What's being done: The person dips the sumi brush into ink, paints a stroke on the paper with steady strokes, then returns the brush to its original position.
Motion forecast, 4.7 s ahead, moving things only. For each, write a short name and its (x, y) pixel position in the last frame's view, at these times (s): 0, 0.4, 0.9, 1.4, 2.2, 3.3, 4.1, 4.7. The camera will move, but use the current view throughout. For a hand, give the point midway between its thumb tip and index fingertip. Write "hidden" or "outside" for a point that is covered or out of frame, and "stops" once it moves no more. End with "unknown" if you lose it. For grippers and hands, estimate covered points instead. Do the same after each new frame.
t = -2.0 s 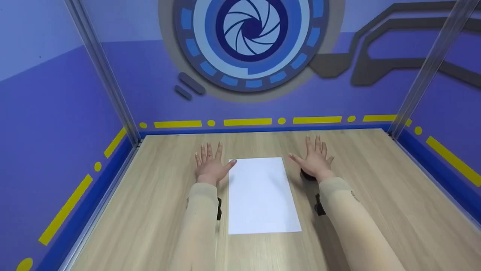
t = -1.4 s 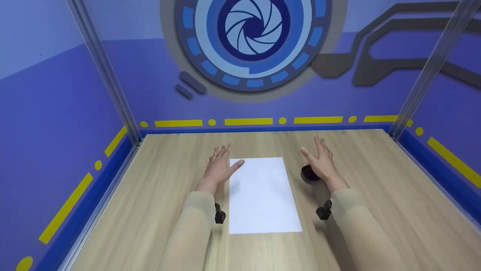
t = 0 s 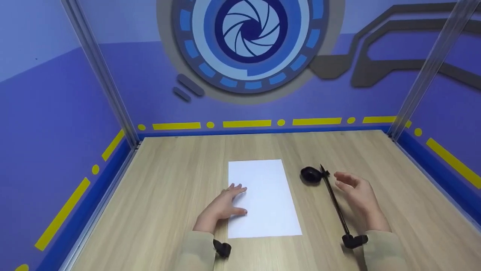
dark brown sumi brush: (335, 202) (335, 202) (335, 202) (335, 202) (335, 201) (333, 187) (349, 152) (362, 163)
right hand: (338, 179) (338, 184) (340, 186) (338, 193) (332, 199) (331, 189) (343, 154) (364, 162)

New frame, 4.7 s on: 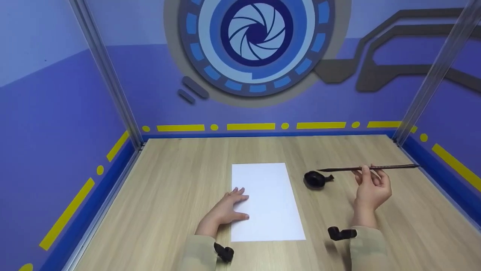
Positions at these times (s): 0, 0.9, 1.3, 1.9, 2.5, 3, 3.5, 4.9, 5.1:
dark brown sumi brush: (367, 168) (360, 175) (359, 175) (359, 172) (355, 170) (355, 171) (358, 169) (354, 169) (354, 170)
right hand: (370, 167) (357, 174) (355, 175) (358, 172) (351, 170) (353, 171) (356, 169) (351, 170) (350, 171)

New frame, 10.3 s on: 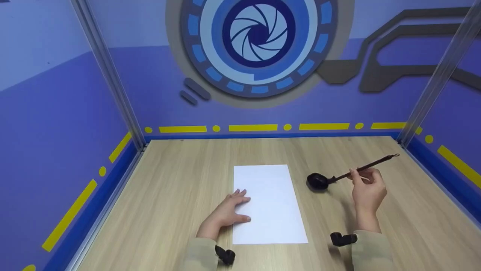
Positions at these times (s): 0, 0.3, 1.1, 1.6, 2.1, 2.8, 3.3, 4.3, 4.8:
dark brown sumi brush: (358, 170) (357, 171) (358, 170) (355, 169) (356, 168) (357, 167) (358, 168) (371, 172) (351, 164)
right hand: (356, 171) (355, 172) (358, 171) (355, 171) (355, 170) (355, 169) (356, 169) (371, 172) (350, 164)

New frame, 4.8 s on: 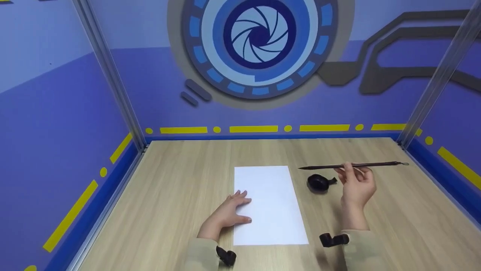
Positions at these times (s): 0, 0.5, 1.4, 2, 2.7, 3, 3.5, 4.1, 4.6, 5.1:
dark brown sumi brush: (352, 166) (314, 156) (277, 162) (269, 166) (268, 167) (269, 167) (272, 167) (276, 166) (283, 165) (289, 165)
right hand: (350, 165) (314, 158) (277, 164) (270, 167) (268, 168) (269, 168) (272, 169) (276, 168) (282, 168) (289, 168)

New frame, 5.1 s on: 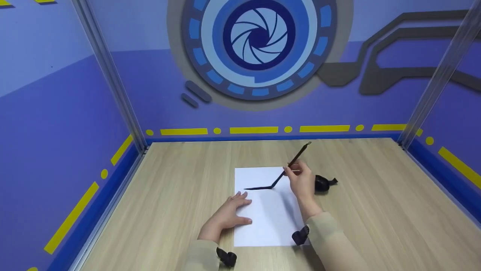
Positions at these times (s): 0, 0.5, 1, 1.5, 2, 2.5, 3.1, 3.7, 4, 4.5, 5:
dark brown sumi brush: (289, 166) (296, 165) (302, 165) (309, 164) (339, 162) (355, 160) (369, 160) (361, 168) (350, 178) (340, 198) (340, 205)
right hand: (289, 168) (295, 168) (301, 168) (310, 166) (341, 161) (357, 160) (369, 160) (356, 170) (349, 179) (341, 198) (341, 204)

